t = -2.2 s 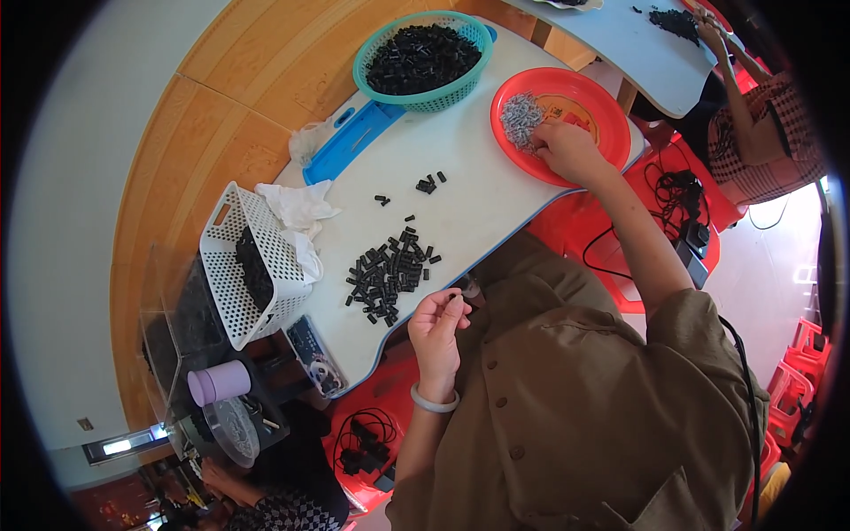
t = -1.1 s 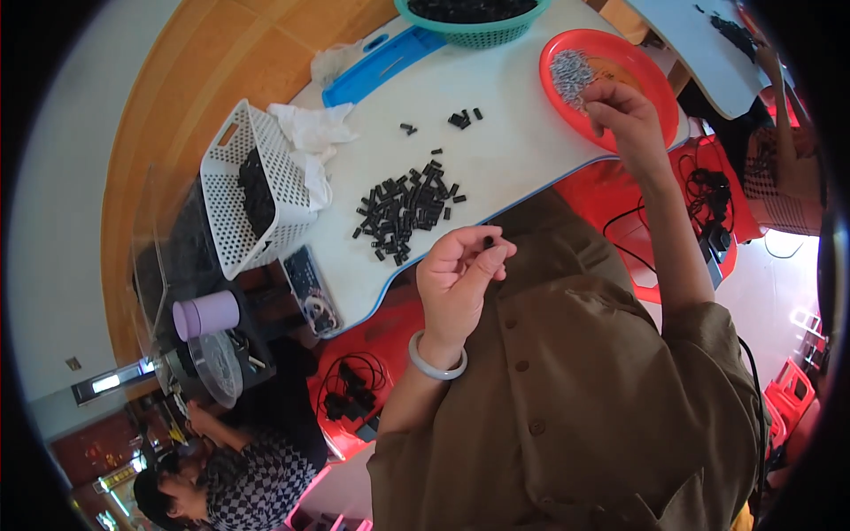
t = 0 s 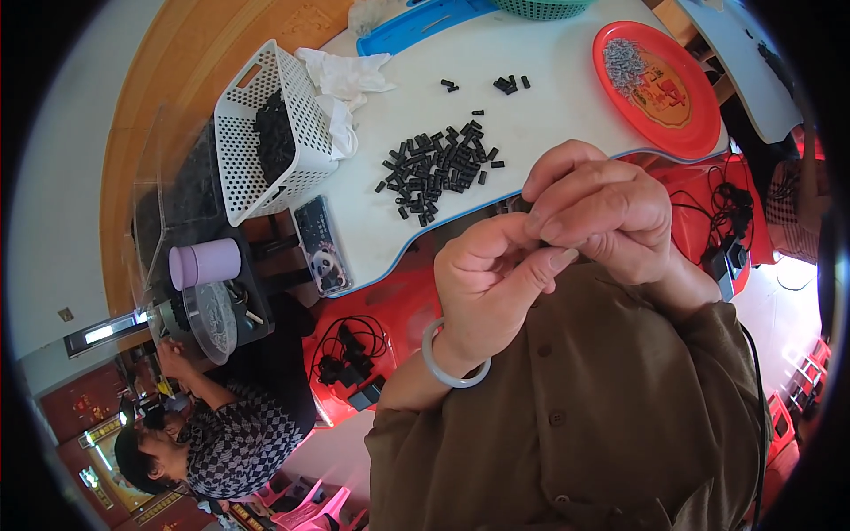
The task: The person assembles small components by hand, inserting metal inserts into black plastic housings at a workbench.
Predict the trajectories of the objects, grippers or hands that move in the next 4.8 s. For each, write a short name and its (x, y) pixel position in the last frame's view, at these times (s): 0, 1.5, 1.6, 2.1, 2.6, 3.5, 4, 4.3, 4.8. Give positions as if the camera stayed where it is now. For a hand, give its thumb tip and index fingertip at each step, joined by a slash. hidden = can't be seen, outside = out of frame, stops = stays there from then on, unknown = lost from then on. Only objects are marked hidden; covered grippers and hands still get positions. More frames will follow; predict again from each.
black plastic housing: hidden (502, 230) (508, 242) (525, 275) (515, 267) (500, 260) (502, 251) (466, 233) (412, 208)
small metal spring: hidden (502, 230) (508, 242) (525, 275) hidden hidden hidden hidden hidden
black plastic cap piece: hidden (491, 154) (508, 179) (530, 263) (509, 254) (498, 258) (503, 240) (467, 225) (413, 203)
left hand: (559, 255)/(553, 226) (513, 245)/(510, 213) (518, 258)/(515, 222) (534, 297)/(526, 274) (525, 286)/(520, 268) (506, 269)/(511, 257) (510, 262)/(506, 246) (511, 254)/(509, 241) (510, 249)/(508, 238)
right hand: (573, 254)/(558, 244) (502, 153)/(492, 149) (517, 175)/(503, 170) (548, 256)/(528, 238) (530, 247)/(516, 239) (515, 265)/(501, 265) (520, 223)/(519, 238) (496, 250)/(515, 272) (501, 257)/(509, 262)

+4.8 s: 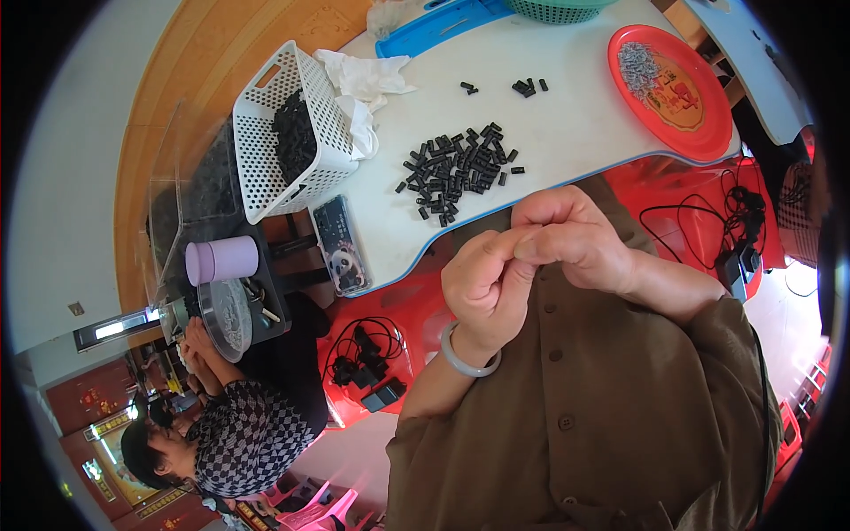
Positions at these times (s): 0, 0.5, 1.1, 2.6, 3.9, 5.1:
black plastic housing: (436, 204) (392, 186) hidden hidden hidden hidden
black plastic cap piece: (437, 200) (393, 184) hidden hidden hidden hidden
black plastic housing: (543, 85) (543, 85) (541, 95) (503, 213) (522, 215) (559, 236)
left hand: (533, 246)/(531, 236) (397, 191)/(396, 174) (448, 177)/(437, 165) (508, 221)/(505, 213) (523, 220)/(517, 213) (565, 252)/(554, 223)
right hand: (524, 254)/(532, 259) (529, 155)/(540, 163) (548, 104)/(543, 94) (655, 96)/(654, 90) (653, 98)/(650, 84) (580, 230)/(556, 199)

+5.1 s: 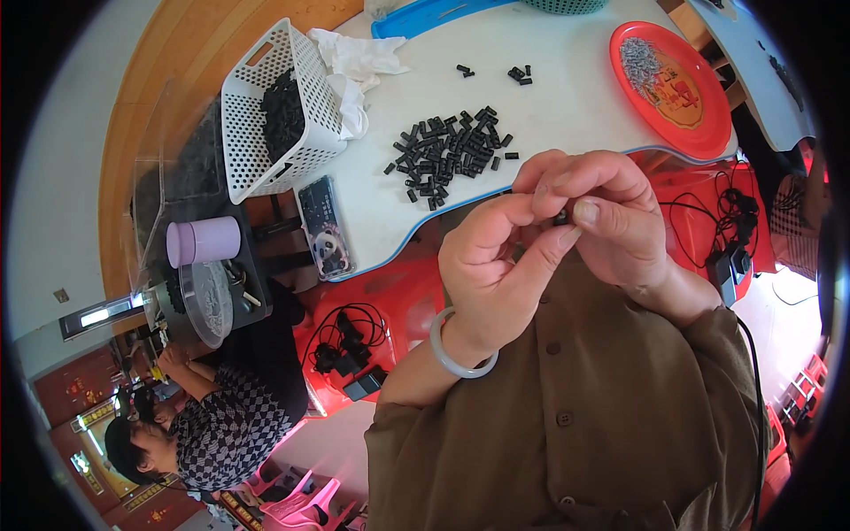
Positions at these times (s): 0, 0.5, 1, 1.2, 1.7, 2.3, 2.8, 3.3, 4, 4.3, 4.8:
black plastic housing: (560, 219) (529, 220) (501, 213) (504, 212) (525, 246) (536, 231) (549, 239) (540, 235) (535, 229) (549, 236) (555, 241)
small metal spring: (563, 215) (529, 220) (501, 213) (504, 212) (525, 246) (536, 231) (549, 239) hidden hidden hidden hidden
black plastic cap piece: (527, 70) (527, 70) (527, 70) (530, 75) (537, 76) (561, 150) (563, 222) (549, 225) (533, 220) (550, 226) (562, 238)
left hand: (564, 237)/(554, 206) (538, 235)/(532, 215) (508, 224)/(503, 207) (510, 223)/(505, 204) (531, 260)/(524, 228) (542, 249)/(540, 215) (549, 261)/(553, 226) (547, 251)/(538, 226) (539, 242)/(540, 226) (544, 253)/(554, 236) (564, 249)/(567, 242)
right hand: (581, 214)/(558, 180) (559, 108)/(547, 100) (539, 71)/(529, 64) (538, 77)/(535, 76) (544, 77)/(540, 73) (580, 148)/(561, 133) (580, 216)/(568, 209) (562, 228)/(563, 212) (542, 228)/(543, 217) (568, 236)/(566, 228) (575, 241)/(573, 234)

